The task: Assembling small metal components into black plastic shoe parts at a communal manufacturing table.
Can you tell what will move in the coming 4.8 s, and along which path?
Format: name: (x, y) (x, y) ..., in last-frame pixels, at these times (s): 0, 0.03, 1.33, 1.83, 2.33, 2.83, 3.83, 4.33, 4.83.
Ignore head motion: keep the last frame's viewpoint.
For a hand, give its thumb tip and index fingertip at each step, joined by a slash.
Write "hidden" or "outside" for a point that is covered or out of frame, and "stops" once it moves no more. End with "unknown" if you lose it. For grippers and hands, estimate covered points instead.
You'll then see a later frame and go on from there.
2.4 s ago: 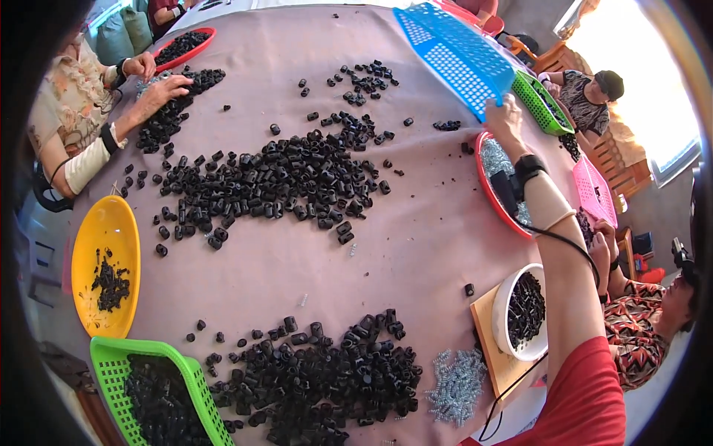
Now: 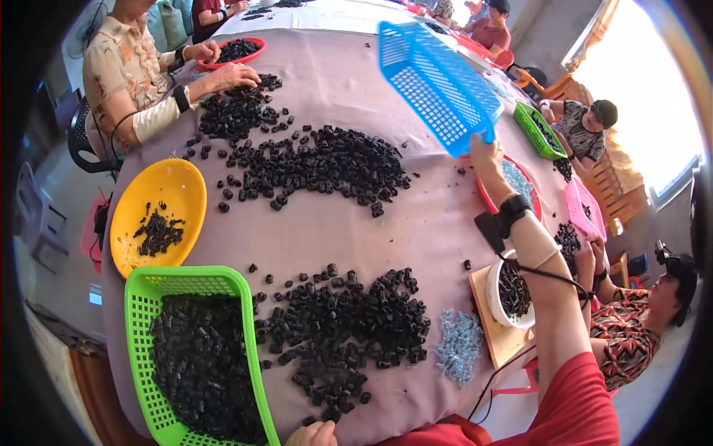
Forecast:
blue plastic basket: (438, 87) (442, 86) (342, 112) (394, 83) (298, 17) stops
right hand: (469, 130)/(471, 130) (474, 129)/(475, 128) (416, 166)/(430, 159) (415, 105)/(414, 109) (378, 131)/(381, 135) (367, 148)/(374, 148) (448, 167)/(454, 161) (442, 175)/(446, 171) (448, 168)/(451, 165)

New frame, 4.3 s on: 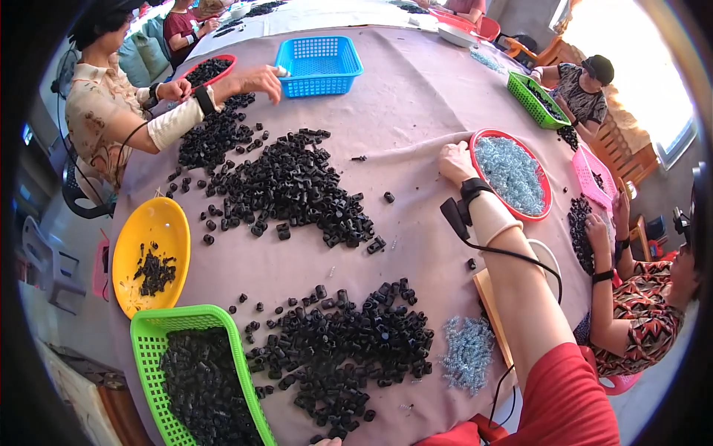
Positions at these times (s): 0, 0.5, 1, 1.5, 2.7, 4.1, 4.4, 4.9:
left hand: outside/(338, 441) outside/(337, 439) outside/(338, 440) outside/(339, 440) (339, 444)/(339, 437) (309, 416)/(291, 403) (307, 415)/(290, 405) (309, 415)/(297, 405)
right hand: (441, 162)/(444, 157) (445, 155)/(449, 150) (427, 156)/(425, 151) (332, 199)/(327, 178) (285, 229)/(284, 217) (248, 309)/(239, 294) (302, 348)/(300, 346) (342, 260)/(333, 259)

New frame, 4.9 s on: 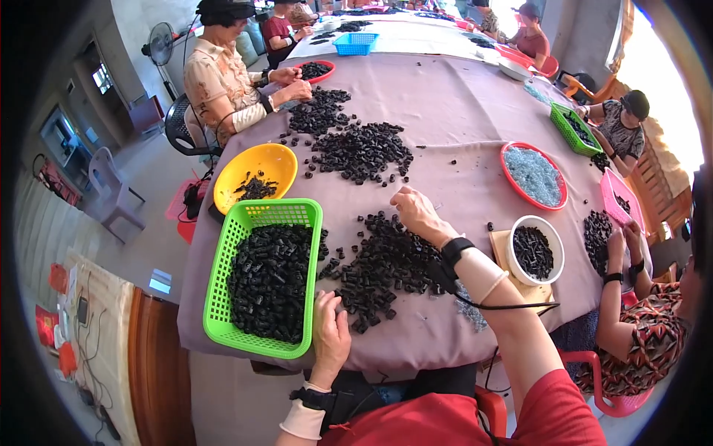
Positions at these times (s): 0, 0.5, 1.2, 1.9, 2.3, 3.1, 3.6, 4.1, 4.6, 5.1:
left hand: (342, 312)/(337, 299) (343, 310)/(340, 298) (393, 315)/(391, 308) (399, 330)/(401, 324) (400, 340)/(403, 333) (393, 321)/(396, 318) (391, 318)/(395, 314) (392, 321)/(398, 316) (399, 322)/(401, 318) (394, 318)/(397, 315)
right hand: (399, 205)/(393, 204) (397, 203)/(397, 201) (417, 326)/(417, 324) (416, 326)/(415, 323) (412, 337)/(409, 335) (424, 316)/(422, 312) (417, 258)/(415, 248) (419, 283)/(417, 275) (410, 323)/(410, 320) (403, 325)/(405, 324)

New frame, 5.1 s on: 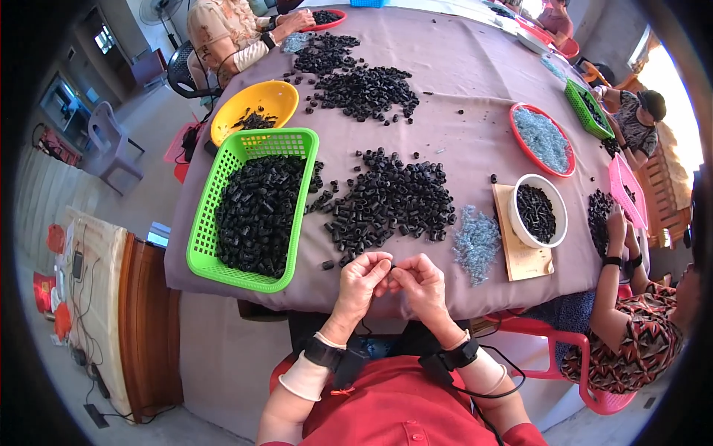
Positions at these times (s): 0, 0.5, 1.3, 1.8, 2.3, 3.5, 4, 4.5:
left hand: (386, 261)/(389, 258) (392, 263)/(396, 259) (387, 266)/(387, 255) (388, 266)/(388, 254) (289, 199)/(290, 192) (382, 248)/(378, 240) (398, 265)/(399, 258) (397, 267)/(400, 257)
right hand: (394, 270)/(397, 269) (396, 271)/(401, 270) (388, 274)/(383, 263) (389, 270)/(386, 269) (426, 259)/(422, 254) (417, 268)/(419, 264) (417, 267)/(417, 264) (412, 270)/(412, 266)

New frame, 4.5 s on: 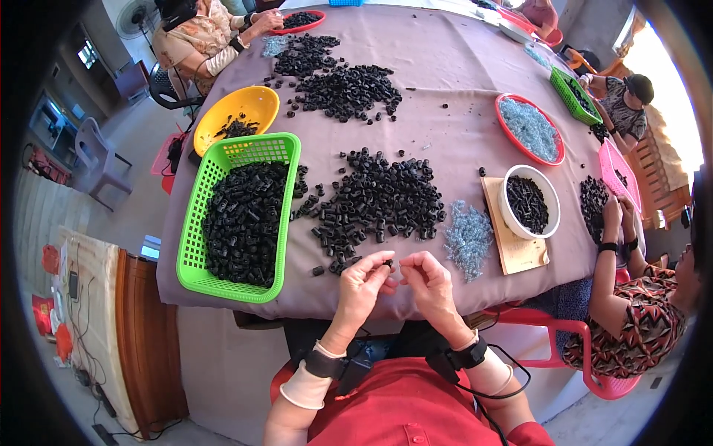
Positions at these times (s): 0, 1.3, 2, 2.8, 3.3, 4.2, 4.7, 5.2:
right hand: (404, 270)/(404, 266) (392, 198)/(394, 189) (406, 257)/(400, 249) (388, 272)/(393, 268) (388, 275)/(390, 259) (387, 278)/(381, 264) (388, 280)/(383, 270) (384, 275)/(381, 265)

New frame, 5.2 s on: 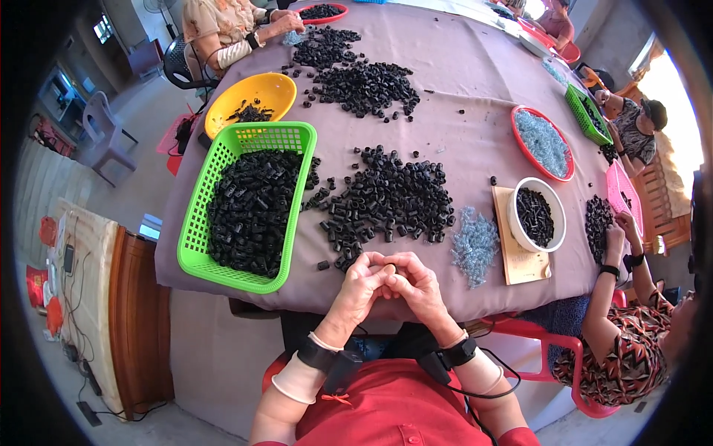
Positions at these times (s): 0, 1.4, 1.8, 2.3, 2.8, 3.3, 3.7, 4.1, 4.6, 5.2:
black plastic shoe part: hidden (392, 247) (396, 258) (397, 264) (395, 263) (392, 258) (393, 262) (392, 259) stops
left hand: (393, 268)/(388, 260) (390, 250)/(385, 242) (396, 264)/(392, 256) (395, 267)/(397, 259) (395, 268)/(395, 259) (392, 263)/(390, 256) (393, 265)/(392, 257) (392, 263)/(392, 256) (389, 260)/(389, 256) (386, 258)/(389, 253)
right hand: (389, 276)/(386, 265) (421, 255)/(425, 252) (418, 264)/(418, 254) (413, 267)/(412, 259) (406, 266)/(407, 256) (401, 261)/(402, 254) (404, 263)/(406, 255) (402, 262)/(401, 253) (419, 228)/(420, 218) (417, 225)/(415, 216)

